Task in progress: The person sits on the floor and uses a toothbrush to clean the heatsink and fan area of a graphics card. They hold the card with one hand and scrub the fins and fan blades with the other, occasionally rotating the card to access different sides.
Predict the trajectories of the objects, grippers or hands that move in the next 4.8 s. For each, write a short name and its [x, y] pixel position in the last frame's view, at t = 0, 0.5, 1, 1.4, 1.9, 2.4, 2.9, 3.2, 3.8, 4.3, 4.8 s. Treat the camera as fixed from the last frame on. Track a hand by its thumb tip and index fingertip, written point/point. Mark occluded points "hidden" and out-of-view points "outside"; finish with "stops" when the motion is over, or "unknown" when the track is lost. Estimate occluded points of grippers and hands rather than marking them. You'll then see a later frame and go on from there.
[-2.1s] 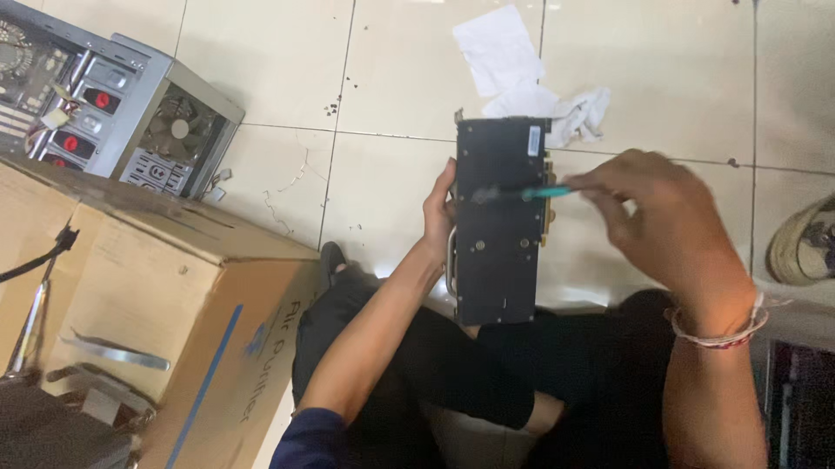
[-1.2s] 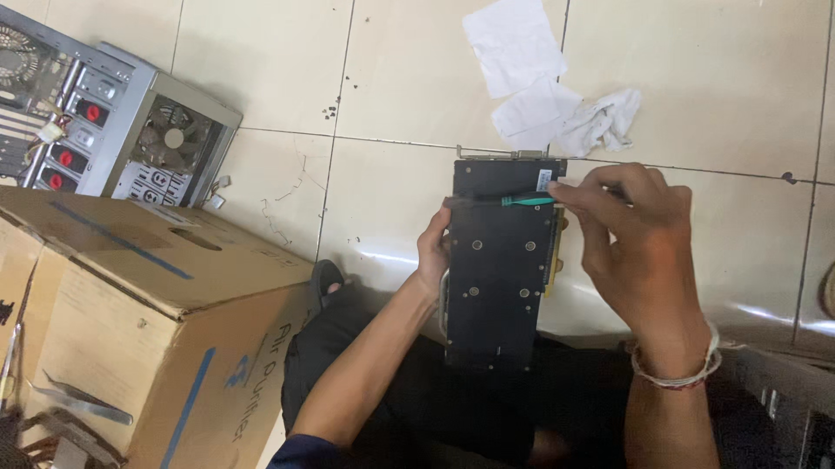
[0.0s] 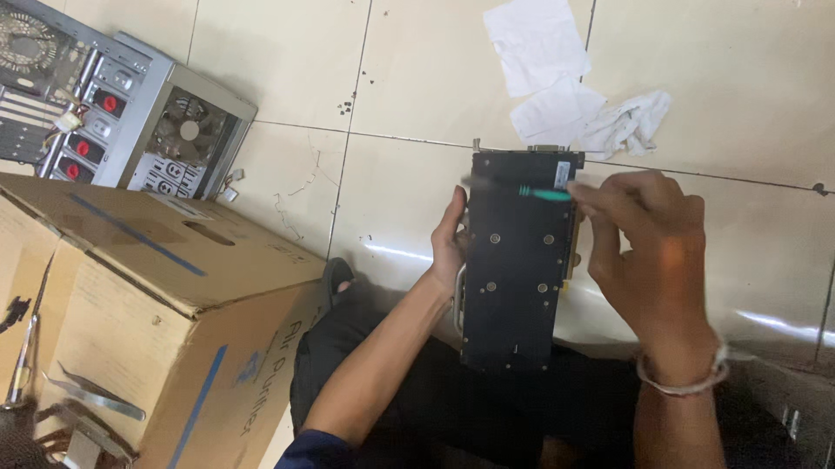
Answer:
black dual-fan graphics card: [517, 259] [506, 246] [503, 249] [481, 228] [489, 234] [474, 217] [515, 247] [510, 239] [475, 211] [524, 189] [512, 209]
teal and black toothbrush: [556, 195] [549, 225] [642, 159] [609, 218] [620, 189] [604, 258] [537, 194] [533, 213] [559, 188] [590, 152] [572, 150]
left hand: [458, 199]/[482, 193] [444, 184]/[491, 191] [438, 185]/[546, 187] [415, 173]/[508, 154] [422, 177]/[490, 177] [403, 174]/[461, 167] [443, 195]/[489, 192] [428, 193]/[466, 185] [417, 175]/[469, 174] [433, 171]/[446, 140] [451, 181]/[491, 167]
right hand: [601, 212]/[569, 202] [602, 220]/[566, 224] [677, 183]/[659, 162] [638, 227]/[621, 216] [656, 203]/[638, 197] [636, 263]/[619, 250] [563, 203]/[551, 193] [568, 223]/[545, 213] [551, 210]/[550, 223] [571, 215]/[565, 193] [553, 219]/[524, 184]

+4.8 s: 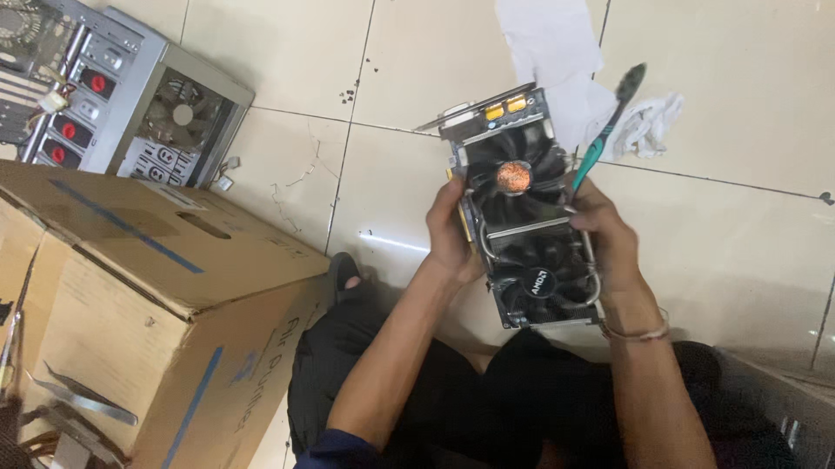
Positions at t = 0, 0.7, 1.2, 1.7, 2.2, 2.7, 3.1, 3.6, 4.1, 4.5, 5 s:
black dual-fan graphics card: [524, 211] [494, 200] [500, 199] stops
teal and black toothbrush: [592, 154] [598, 200] [598, 205] [606, 210] [602, 196] [596, 197] [612, 189] [601, 197] [612, 191] [607, 199] [577, 212]
left hand: [461, 179]/[503, 166] [479, 198]/[511, 182] [488, 203]/[498, 187] [494, 207]/[500, 192] [500, 213]/[502, 194] [504, 213]/[504, 190] [505, 212]/[503, 190] [505, 214]/[506, 193] [510, 214]/[511, 193] [513, 207]/[512, 181] [507, 198]/[518, 169]
right hand: [570, 225]/[539, 186] [615, 217]/[595, 201] [623, 222]/[607, 212] [626, 224]/[616, 221] [626, 208]/[617, 203] [618, 212]/[605, 206] [633, 200]/[615, 187] [620, 209]/[620, 204] [633, 201]/[637, 195] [630, 208]/[634, 204] [595, 226]/[599, 247]

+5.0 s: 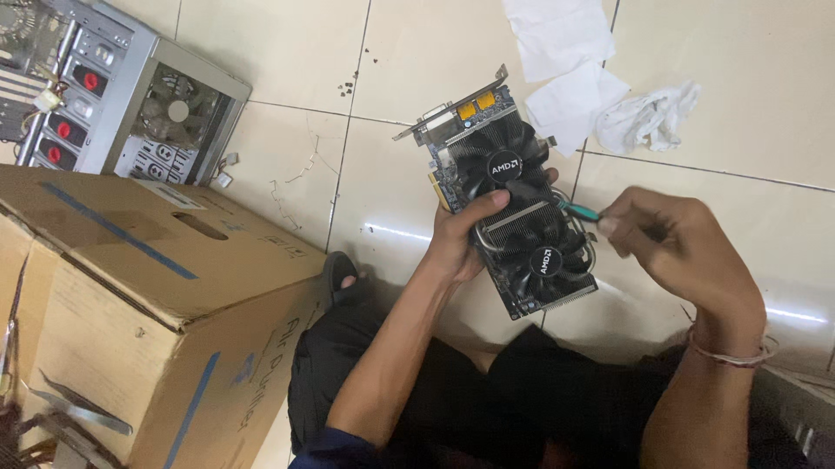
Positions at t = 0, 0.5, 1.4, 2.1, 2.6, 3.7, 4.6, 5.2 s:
teal and black toothbrush: [584, 214] [602, 191] [611, 185] [598, 196] [614, 193] [612, 192] [620, 193] [612, 205]
left hand: [510, 201]/[522, 169] [510, 199]/[516, 167] [500, 193]/[492, 176] [504, 197]/[504, 169] [513, 205]/[505, 177] [502, 194]/[502, 167] [504, 193]/[495, 172] [510, 197]/[503, 170]
right hand: [604, 228]/[608, 250] [624, 204]/[630, 201] [627, 196]/[633, 199] [627, 208]/[630, 212] [637, 205]/[641, 208] [640, 205]/[645, 207] [642, 206]/[650, 209] [636, 226]/[637, 239]

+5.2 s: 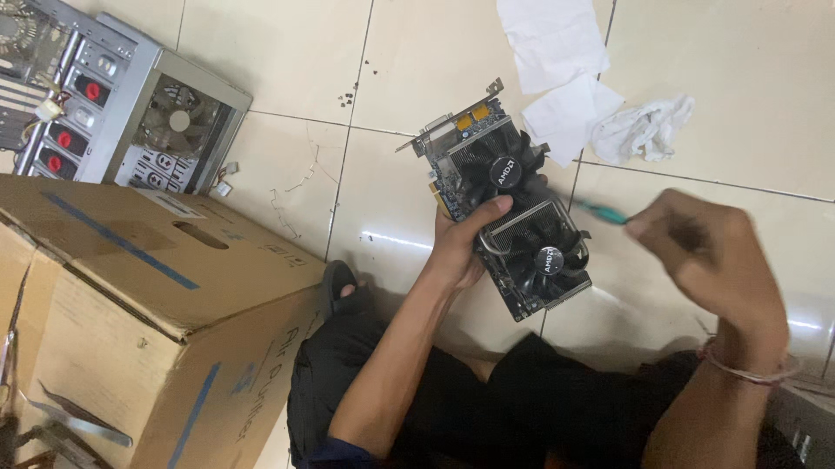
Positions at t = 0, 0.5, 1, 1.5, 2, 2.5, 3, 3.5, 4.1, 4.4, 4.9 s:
teal and black toothbrush: [609, 215] [610, 200] [615, 221] [569, 235] [603, 220] [629, 205] [597, 209] [613, 203] [576, 221] [615, 217] [608, 212]
left hand: [510, 206]/[502, 181] [520, 217]/[510, 186] [501, 205]/[499, 183] [488, 197]/[484, 181] [490, 198]/[488, 179] [484, 194]/[482, 177] [494, 200]/[490, 182] [491, 200]/[486, 180] [502, 203]/[493, 185] [501, 204]/[494, 187] [505, 207]/[493, 178]
right hand: [632, 235]/[634, 248] [628, 219]/[635, 231] [634, 232]/[640, 236] [584, 253]/[601, 284] [623, 236]/[634, 239] [651, 221]/[663, 233] [617, 223]/[628, 233] [637, 217]/[648, 228] [595, 237]/[609, 253] [635, 232]/[645, 237] [632, 227]/[644, 239]

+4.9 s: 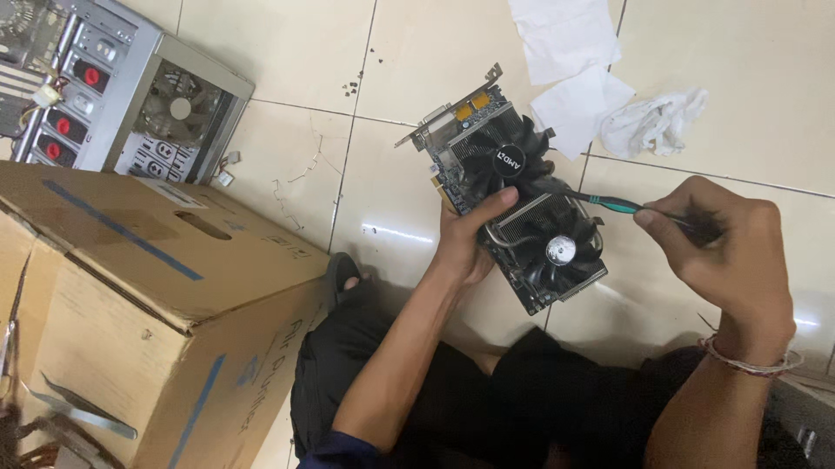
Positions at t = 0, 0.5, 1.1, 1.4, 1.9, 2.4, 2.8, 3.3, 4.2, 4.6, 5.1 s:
black dual-fan graphics card: [515, 198] [515, 197] [517, 200] [511, 198] [516, 201] [512, 201] [514, 200] [516, 200] [517, 204] [521, 211] [520, 220]
teal and black toothbrush: [620, 206] [604, 206] [603, 207] [647, 206] [613, 201] [640, 190] [636, 196] [596, 208] [612, 203] [624, 206] [700, 175]
left hand: [515, 199]/[504, 169] [508, 194]/[515, 165] [514, 197]/[517, 170] [506, 193]/[504, 171] [510, 196]/[508, 177] [503, 192]/[507, 168] [498, 195]/[497, 170] [501, 192]/[499, 176] [517, 195]/[502, 183] [524, 198]/[516, 185] [529, 211]/[523, 199]
right hand: [644, 221]/[656, 234] [626, 222]/[640, 232] [628, 222]/[642, 235] [665, 222]/[679, 229] [633, 217]/[643, 224] [660, 206]/[676, 224] [657, 209]/[668, 222] [616, 223]/[628, 233] [635, 210]/[643, 214] [652, 213]/[657, 212] [745, 185]/[737, 188]

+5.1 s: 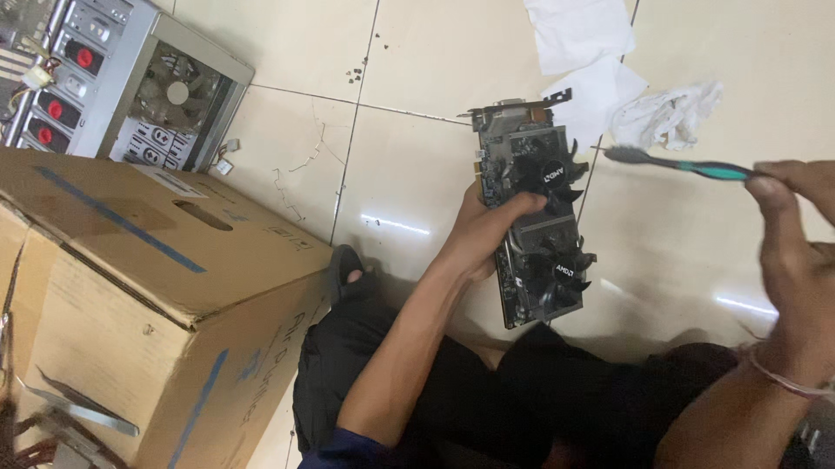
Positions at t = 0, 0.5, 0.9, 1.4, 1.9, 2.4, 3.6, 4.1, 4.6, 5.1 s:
teal and black toothbrush: [720, 171] [691, 182] [684, 188] [677, 180] [633, 194] [680, 184] [659, 183] [652, 186] [661, 201] [662, 194]
left hand: [542, 205]/[535, 192] [539, 201]/[532, 190] [533, 199]/[525, 185] [542, 196]/[537, 180] [541, 196]/[536, 178] [537, 193]/[535, 173] [555, 208]/[547, 179] [544, 198]/[539, 181] [537, 191]/[526, 172] [535, 191]/[528, 171]
right hand: [767, 182]/[758, 184] [729, 181]/[734, 183] [716, 188]/[727, 185] [707, 181]/[721, 179] [658, 198]/[662, 207] [710, 191]/[720, 192] [681, 186]/[698, 185] [673, 183]/[693, 184] [689, 205]/[696, 215] [683, 195]/[704, 198]

